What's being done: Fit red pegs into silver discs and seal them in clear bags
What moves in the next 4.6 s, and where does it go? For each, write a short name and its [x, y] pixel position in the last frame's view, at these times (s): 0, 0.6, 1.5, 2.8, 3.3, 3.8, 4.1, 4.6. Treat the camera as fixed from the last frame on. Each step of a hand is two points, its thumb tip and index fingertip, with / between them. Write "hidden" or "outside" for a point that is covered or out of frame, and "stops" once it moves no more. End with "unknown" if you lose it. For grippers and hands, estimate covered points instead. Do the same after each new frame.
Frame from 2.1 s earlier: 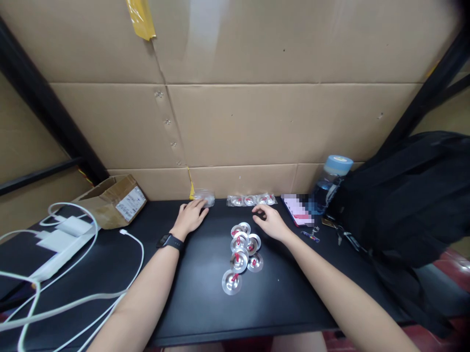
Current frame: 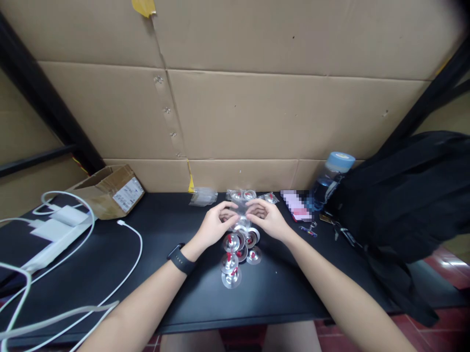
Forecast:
clear plastic bag: [242, 215] [221, 203] [205, 196] [205, 196] [205, 196] hidden hidden hidden
clear plastic bag: [269, 198] [269, 198] [258, 204] [238, 217] [229, 211] [205, 195] stops
clear plastic bag: [249, 196] [249, 196] [249, 196] [249, 196] [249, 196] [249, 196] [249, 199] [260, 203]
left hand: [240, 216]/[238, 208] [216, 212]/[221, 214] [215, 210]/[214, 204] [238, 215]/[240, 213] [230, 220]/[238, 223] [199, 203]/[204, 201] [209, 204]/[210, 199] [205, 203]/[208, 201]
right hand: [246, 218]/[246, 206] [257, 208]/[256, 202] [258, 203]/[259, 202] [245, 219]/[245, 206] [245, 209]/[247, 204] [250, 207]/[247, 195] [249, 207]/[247, 197] [266, 205]/[262, 200]

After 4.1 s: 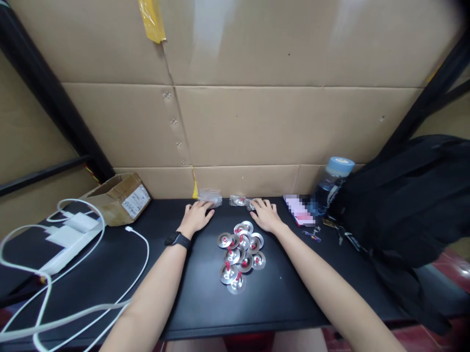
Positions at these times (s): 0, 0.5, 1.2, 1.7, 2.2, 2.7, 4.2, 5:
clear plastic bag: [251, 204] [262, 208] [249, 222] [244, 231] [243, 229] [247, 210] [210, 202] [210, 202]
clear plastic bag: [237, 200] [237, 200] [237, 200] [237, 200] [237, 200] [237, 200] [230, 199] [239, 218]
left hand: [212, 210]/[213, 205] [208, 209]/[211, 207] [250, 231]/[248, 219] [245, 232]/[248, 221] [244, 229]/[245, 231] [208, 213]/[213, 215] [211, 213]/[213, 202] [235, 218]/[236, 209]
right hand: [252, 212]/[249, 202] [268, 210]/[264, 205] [244, 233]/[251, 219] [248, 232]/[252, 221] [246, 227]/[245, 222] [254, 211]/[257, 205] [230, 203]/[230, 193] [243, 226]/[248, 217]

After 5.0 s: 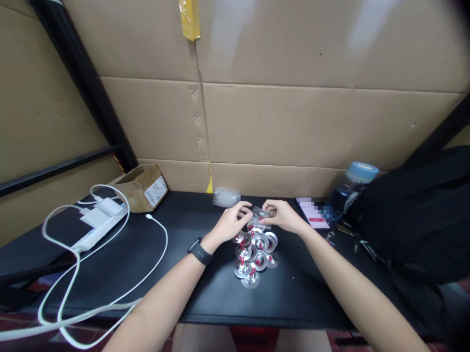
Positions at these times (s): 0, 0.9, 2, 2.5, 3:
clear plastic bag: [258, 215] [258, 212] [227, 196] [223, 210] [223, 210]
left hand: [252, 214]/[253, 206] [249, 212]/[248, 203] [232, 202]/[233, 200] [264, 218]/[262, 227] [274, 252]/[279, 266]
right hand: [260, 223]/[264, 215] [264, 214]/[266, 207] [263, 218]/[261, 215] [254, 329]/[241, 297] outside

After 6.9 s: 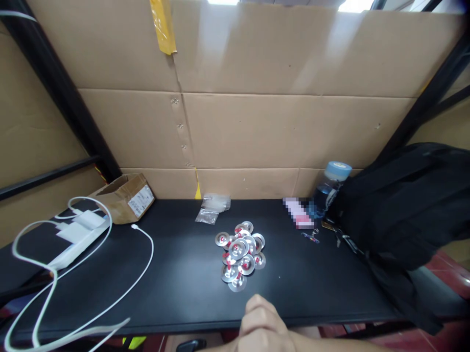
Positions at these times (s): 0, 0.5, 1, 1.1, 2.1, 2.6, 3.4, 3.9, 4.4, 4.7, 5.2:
clear plastic bag: [207, 216] [207, 216] [207, 216] [207, 216] [207, 216] [207, 216] [214, 215] [221, 216] stops

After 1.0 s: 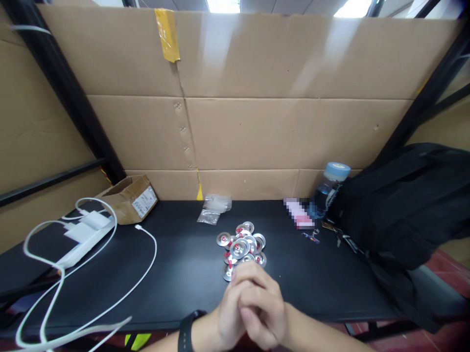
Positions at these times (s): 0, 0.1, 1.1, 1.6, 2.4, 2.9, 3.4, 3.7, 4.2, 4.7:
clear plastic bag: [209, 216] [209, 216] [209, 216] [209, 216] [215, 215] [222, 216] stops
right hand: [255, 316]/[243, 311] [249, 299]/[240, 296] [269, 207]/[270, 216] [267, 211]/[266, 205] [268, 213]/[265, 210] [264, 221]/[262, 220] [260, 213]/[267, 225] [241, 246]/[237, 238] [246, 227]/[244, 228] [246, 222]/[251, 220]

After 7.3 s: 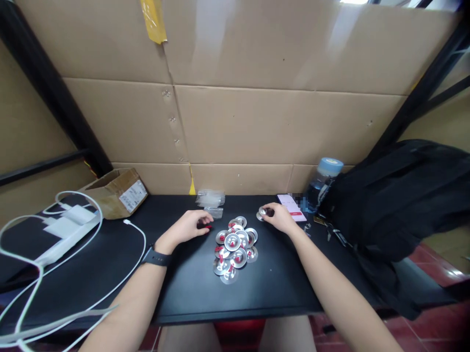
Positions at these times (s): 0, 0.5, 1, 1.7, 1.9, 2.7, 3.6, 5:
silver disc: [222, 237] [220, 230] [239, 223] [261, 216] [263, 216] [263, 216] hidden hidden
silver disc: [232, 242] [232, 242] [232, 242] [232, 242] [234, 241] [238, 224] [260, 213] [263, 215]
silver disc: hidden hidden hidden hidden hidden hidden [242, 239] [242, 228]
red peg: [222, 237] [220, 230] [239, 224] [210, 228] [202, 230] hidden hidden hidden
red peg: hidden hidden hidden [233, 242] [233, 240] [233, 226] [205, 225] hidden
left hand: [210, 228]/[214, 224] [218, 228]/[220, 231] [233, 221]/[233, 223] [231, 241]/[231, 238] [236, 242]/[236, 245] [230, 222]/[228, 228] [208, 225]/[205, 223] [234, 222]/[233, 223]
right hand: [263, 215]/[261, 210] [260, 220]/[256, 213] [238, 233]/[235, 216] [261, 221]/[258, 217] [259, 219]/[256, 214] [237, 237]/[234, 219] [255, 221]/[255, 210] [233, 239]/[237, 228]

